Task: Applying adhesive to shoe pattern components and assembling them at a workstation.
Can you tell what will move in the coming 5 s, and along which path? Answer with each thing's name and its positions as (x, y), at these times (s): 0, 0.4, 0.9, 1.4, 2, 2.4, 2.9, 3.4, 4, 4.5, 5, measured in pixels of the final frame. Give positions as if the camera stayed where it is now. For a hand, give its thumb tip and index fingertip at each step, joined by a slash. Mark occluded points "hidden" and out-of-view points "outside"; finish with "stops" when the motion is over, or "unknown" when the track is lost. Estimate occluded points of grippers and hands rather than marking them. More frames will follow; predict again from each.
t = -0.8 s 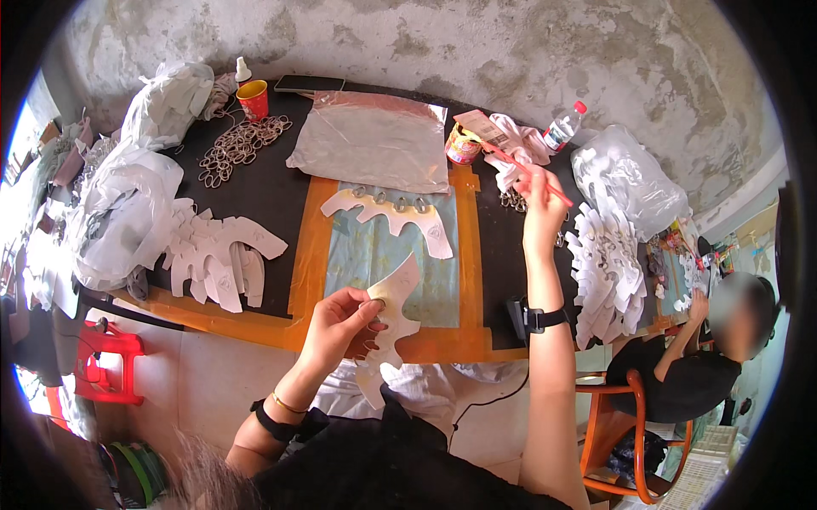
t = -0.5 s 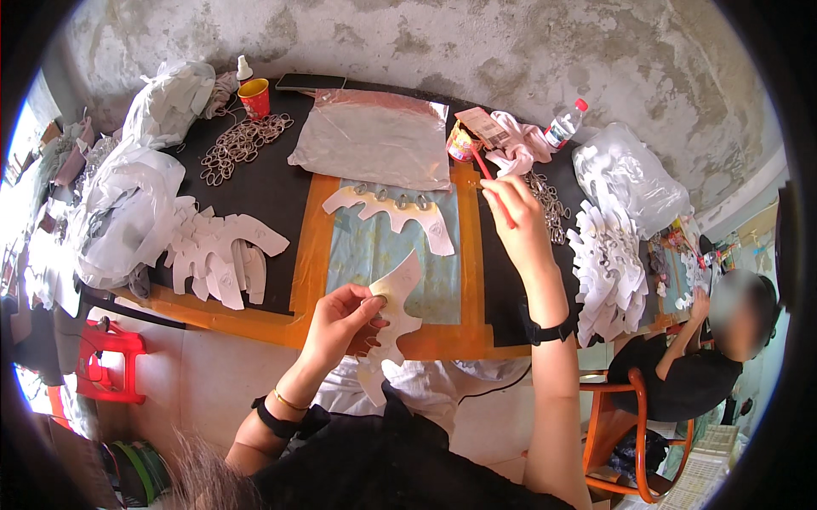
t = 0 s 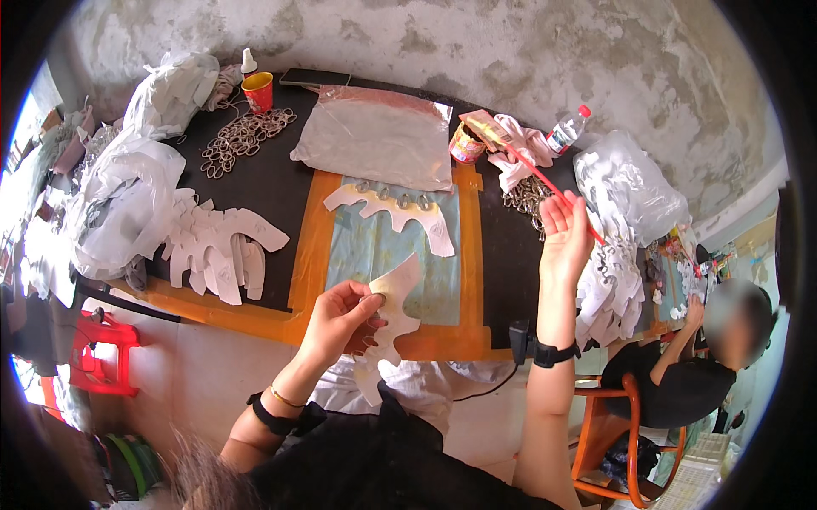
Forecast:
red-handled glue brush: (537, 172) (490, 258) (469, 294) (469, 293) (474, 292) (478, 292) (474, 302) (553, 212) (508, 141) (477, 168) (471, 172)
right hand: (579, 202)/(564, 195) (587, 255)/(562, 269) (566, 285)/(542, 300) (567, 288)/(542, 299) unknown

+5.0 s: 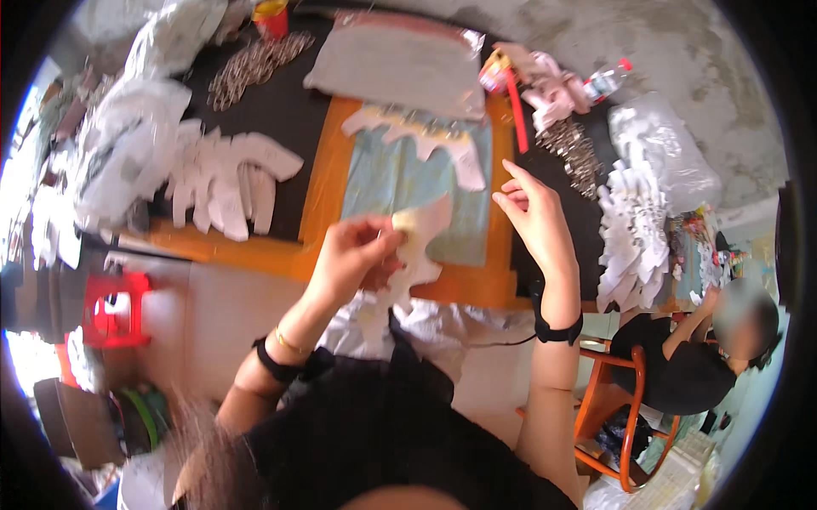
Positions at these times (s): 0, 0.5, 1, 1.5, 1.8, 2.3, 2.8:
white scalloped shoe piece with metal rings: (411, 259) (423, 269) (436, 273) (430, 269) (422, 261) (406, 258) (412, 257)
left hand: (399, 235)/(397, 236) (405, 245)/(403, 242) (394, 238)/(419, 235) (402, 248)/(411, 246) (393, 238)/(401, 246) (401, 237)/(406, 238) (396, 236)/(406, 235)
right hand: (501, 197)/(510, 157) (456, 237)/(431, 227) (440, 250)/(428, 233) (428, 246)/(426, 229) (423, 244)/(424, 225) (414, 245)/(420, 236) (426, 241)/(425, 238)

